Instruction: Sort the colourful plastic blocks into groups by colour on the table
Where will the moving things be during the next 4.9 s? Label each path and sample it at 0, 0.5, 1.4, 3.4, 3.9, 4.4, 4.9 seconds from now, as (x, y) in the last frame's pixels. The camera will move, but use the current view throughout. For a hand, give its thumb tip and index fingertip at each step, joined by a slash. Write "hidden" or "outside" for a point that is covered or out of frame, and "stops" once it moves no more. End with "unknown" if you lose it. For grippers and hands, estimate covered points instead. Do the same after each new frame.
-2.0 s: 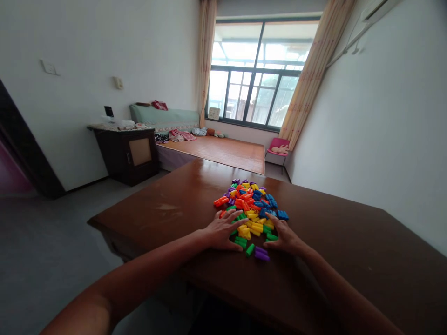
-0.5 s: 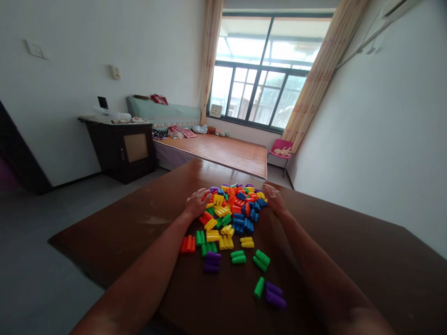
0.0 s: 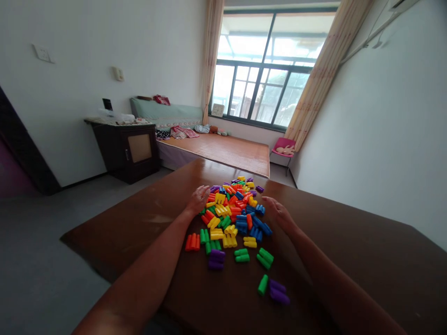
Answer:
pile of colourful plastic blocks: (230, 214) (247, 218) (275, 220) (268, 225) (272, 226) (272, 231) (267, 233)
right hand: (268, 200)/(261, 199) (293, 262)/(285, 234) outside/(269, 307) unknown

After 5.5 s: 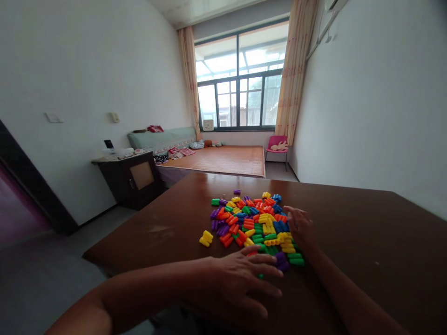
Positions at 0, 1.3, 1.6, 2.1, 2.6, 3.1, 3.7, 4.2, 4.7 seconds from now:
pile of colourful plastic blocks: (253, 226) (243, 214) stops
green double block: hidden (279, 235) (290, 227) (281, 228) (287, 230) (296, 238) stops
purple block: (281, 261) (272, 240) (282, 228) (270, 228) stops
yellow block: hidden hidden hidden (270, 239) (270, 239) (269, 239) (266, 234) (315, 221) (307, 209)
left hand: (265, 321)/(289, 299) (227, 223)/(227, 215) (242, 214)/(244, 211) (247, 218)/(252, 217) (244, 213)/(248, 214) (242, 213)/(246, 214) (243, 214)/(246, 215) (244, 214)/(247, 216) (233, 205)/(237, 206)
right hand: (291, 215)/(285, 208) (274, 252)/(271, 228) (280, 235)/(285, 224) (277, 229)/(278, 226) (280, 232)/(280, 228) (272, 243)/(267, 234) (274, 231)/(267, 227) (318, 220)/(317, 216) (313, 211)/(309, 206)

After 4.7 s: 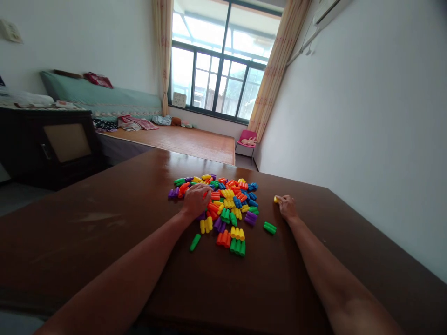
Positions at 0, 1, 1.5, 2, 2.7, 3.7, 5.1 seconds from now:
yellow block: (277, 199) (281, 187) stops
yellow block: (228, 194) (228, 194) (221, 193) (277, 188) (285, 187) stops
left hand: (211, 192)/(214, 193) (218, 198)/(221, 200) (217, 197)/(219, 201) (218, 197)/(219, 201) (218, 197)/(220, 202) (218, 197)/(219, 202) (197, 171)/(197, 178)
right hand: (280, 201)/(276, 197) (241, 188)/(239, 186) (221, 199)/(216, 192) (273, 190)/(275, 190) (282, 187)/(287, 188) (250, 183)/(247, 182) (266, 194)/(263, 188)

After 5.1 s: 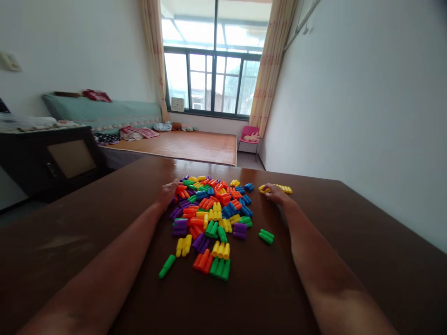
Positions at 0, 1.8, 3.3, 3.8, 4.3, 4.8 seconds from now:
yellow block: (235, 183) (235, 183) (255, 195) (270, 179) (267, 183) (270, 183)
left hand: (179, 178)/(184, 184) (182, 181)/(186, 189) (182, 181)/(185, 191) (182, 182)/(184, 191) (183, 182)/(185, 191) (197, 184)/(202, 185)
right hand: (266, 195)/(261, 189) (270, 184)/(270, 180) (261, 200)/(256, 193) (272, 181)/(275, 178) (271, 186)/(268, 181) (270, 183)/(268, 177)

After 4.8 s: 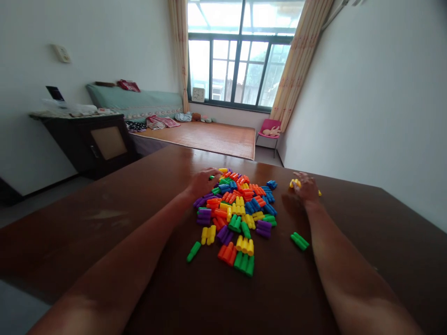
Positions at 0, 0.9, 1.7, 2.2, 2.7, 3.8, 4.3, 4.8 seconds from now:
yellow block: hidden (234, 188) (235, 184) (312, 181) hidden hidden (311, 186) hidden
yellow block: hidden hidden hidden hidden hidden hidden (232, 177) (296, 185)
left hand: (221, 177)/(224, 178) (230, 180)/(235, 180) (233, 180)/(230, 179) (230, 178)/(229, 178) (212, 172)/(215, 171) (218, 175)/(219, 173) (238, 182)/(230, 179) (234, 179)/(232, 178)
right hand: (294, 182)/(292, 175) (241, 190)/(237, 189) (232, 191)/(229, 179) (311, 184)/(310, 180) (310, 183)/(307, 175) (293, 179)/(288, 171) (248, 185)/(244, 172) (291, 189)/(289, 186)

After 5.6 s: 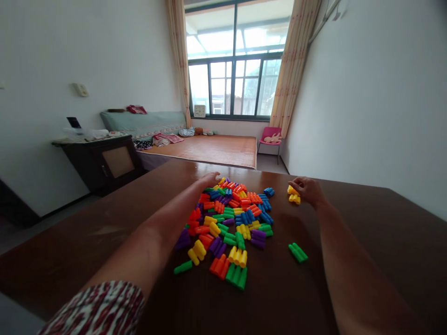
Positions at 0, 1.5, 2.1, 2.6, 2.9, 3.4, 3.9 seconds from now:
yellow block: hidden hidden hidden hidden hidden (234, 190) (307, 198)
left hand: (222, 180)/(220, 177) (232, 195)/(234, 192) (211, 179)/(213, 176) (219, 190)/(220, 188) (221, 193)/(220, 189) (230, 192)/(230, 194) (215, 187)/(216, 185)
right hand: (290, 183)/(293, 186) (296, 199)/(299, 193) (300, 200)/(300, 195) (304, 189)/(299, 184) (288, 188)/(281, 182) (238, 202)/(237, 184) (309, 201)/(310, 196)

